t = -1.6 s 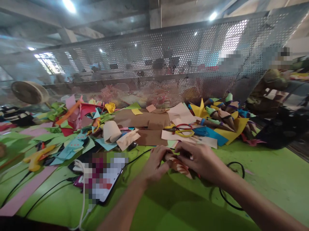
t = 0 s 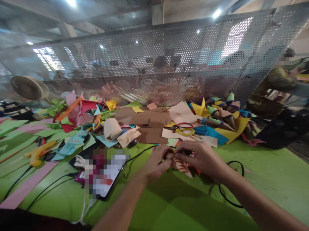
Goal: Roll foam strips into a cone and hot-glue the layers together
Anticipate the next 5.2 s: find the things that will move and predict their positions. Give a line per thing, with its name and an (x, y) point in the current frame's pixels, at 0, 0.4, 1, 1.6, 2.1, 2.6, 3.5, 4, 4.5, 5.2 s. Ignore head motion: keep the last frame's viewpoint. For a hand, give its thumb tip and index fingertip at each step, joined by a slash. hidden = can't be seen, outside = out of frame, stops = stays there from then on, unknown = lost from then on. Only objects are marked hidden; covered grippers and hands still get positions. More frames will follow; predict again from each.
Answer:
peach layered foam cone: (180, 164) (180, 164) (179, 161) (178, 159) (179, 159) (176, 158) (176, 157) (165, 156) (162, 157) (163, 160)
pink hot glue gun: (195, 169) (195, 169) (195, 169) (195, 169) (195, 169) (195, 169) (195, 169) (195, 169) (195, 165) (214, 167)
left hand: (172, 159)/(174, 155) (172, 159)/(175, 155) (169, 155)/(173, 153) (169, 153)/(173, 151) (168, 150)/(173, 150) (168, 149)/(174, 150) (166, 147)/(171, 151) (162, 142)/(164, 150) (160, 143)/(162, 150) (161, 144)/(164, 156)
right hand: (176, 154)/(176, 156) (175, 152)/(178, 157) (178, 151)/(177, 153) (178, 151)/(177, 152) (177, 152)/(175, 153) (176, 154)/(172, 156) (224, 152)/(218, 148) (267, 183)/(266, 184) (210, 172)/(207, 167) (210, 171)/(204, 163)

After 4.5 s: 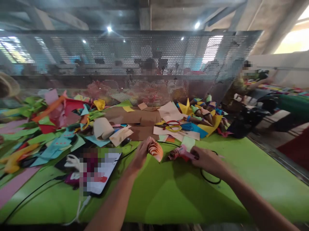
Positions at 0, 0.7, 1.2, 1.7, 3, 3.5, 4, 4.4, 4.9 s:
peach layered foam cone: (155, 150) (156, 152) (157, 156) hidden (159, 156) (159, 157) (159, 156) (159, 154) (157, 153)
pink hot glue gun: (182, 153) (197, 146) (181, 150) (179, 150) (179, 153) (178, 153) (180, 152) (187, 148) (180, 143)
left hand: (153, 137)/(154, 144) (154, 138)/(157, 149) (155, 139)/(158, 149) unknown
right hand: (194, 160)/(192, 156) (193, 156)/(189, 151) (183, 157)/(185, 159) (181, 156)/(183, 159) (180, 157)/(186, 162) (179, 157)/(186, 162) (181, 156)/(187, 162) (186, 153)/(188, 155) (178, 147)/(184, 152)

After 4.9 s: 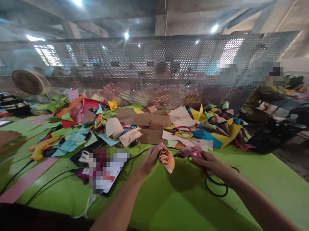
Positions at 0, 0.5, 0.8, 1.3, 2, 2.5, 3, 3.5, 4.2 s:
peach layered foam cone: (167, 159) (169, 161) (170, 163) stops
right hand: (190, 156)/(195, 162) (178, 155)/(174, 156) (174, 155)/(170, 157) (172, 154)/(174, 158) (174, 153)/(174, 158) (173, 153)/(174, 157) (173, 152)/(174, 157) (174, 154)/(176, 159) (173, 150)/(175, 157)

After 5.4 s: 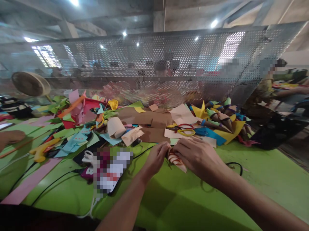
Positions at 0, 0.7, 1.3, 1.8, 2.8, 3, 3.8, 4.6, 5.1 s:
left hand: (168, 144)/(166, 154) (168, 143)/(166, 154) (169, 144)/(168, 153) (169, 145)/(169, 154) (170, 146)/(171, 155) (171, 146)/(172, 155) (171, 147)/(176, 155) stops
right hand: (176, 152)/(178, 154) (176, 152)/(179, 155) (176, 148)/(178, 155) (175, 149)/(177, 155) (173, 150)/(175, 154) (172, 152)/(174, 155) (172, 154)/(171, 153) (173, 153)/(171, 154) (173, 153)/(169, 152)

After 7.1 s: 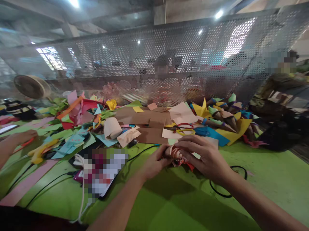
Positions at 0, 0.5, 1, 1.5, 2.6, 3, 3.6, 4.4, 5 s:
peach layered foam cone: (175, 154) (175, 155) (173, 154) (173, 154) (177, 156) (176, 155) (180, 160) (169, 146) (168, 147)
pink hot glue gun: (190, 163) (190, 163) (190, 163) (190, 163) (190, 163) (190, 163) (190, 163) (197, 152) (206, 147)
left hand: (174, 159)/(174, 150) (176, 161)/(176, 152) (177, 162)/(176, 154) (178, 159)/(177, 154) (174, 155)/(176, 154) (171, 156)/(174, 151) (175, 159)/(177, 156) (160, 149)/(167, 144) (163, 150)/(170, 145)
right hand: (182, 150)/(175, 147) (181, 153)/(178, 151) (178, 154)/(174, 151) (178, 154)/(173, 151) (182, 151)/(178, 146) (197, 141)/(194, 141) (182, 152)/(179, 153) (208, 164)/(205, 157) (205, 159)/(199, 155)

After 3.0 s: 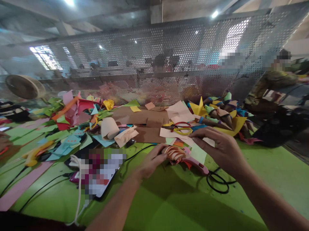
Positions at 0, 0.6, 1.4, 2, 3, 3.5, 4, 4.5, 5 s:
peach layered foam cone: (174, 153) (177, 158) (166, 145) (165, 146) (164, 148) stops
pink hot glue gun: (192, 160) (192, 160) (195, 151) (201, 146) (187, 146) (185, 146) (188, 145) stops
left hand: (168, 154)/(172, 150) (172, 158)/(174, 154) (158, 147)/(164, 143) (160, 149)/(167, 144) (164, 148)/(170, 148) (166, 152)/(170, 147) stops
right hand: (193, 139)/(191, 139) (179, 150)/(176, 151) (205, 162)/(202, 155) (201, 156)/(196, 153) (187, 158)/(188, 157) (186, 159)/(183, 153) (184, 157)/(188, 158) (184, 156)/(193, 161) (185, 153)/(195, 160)

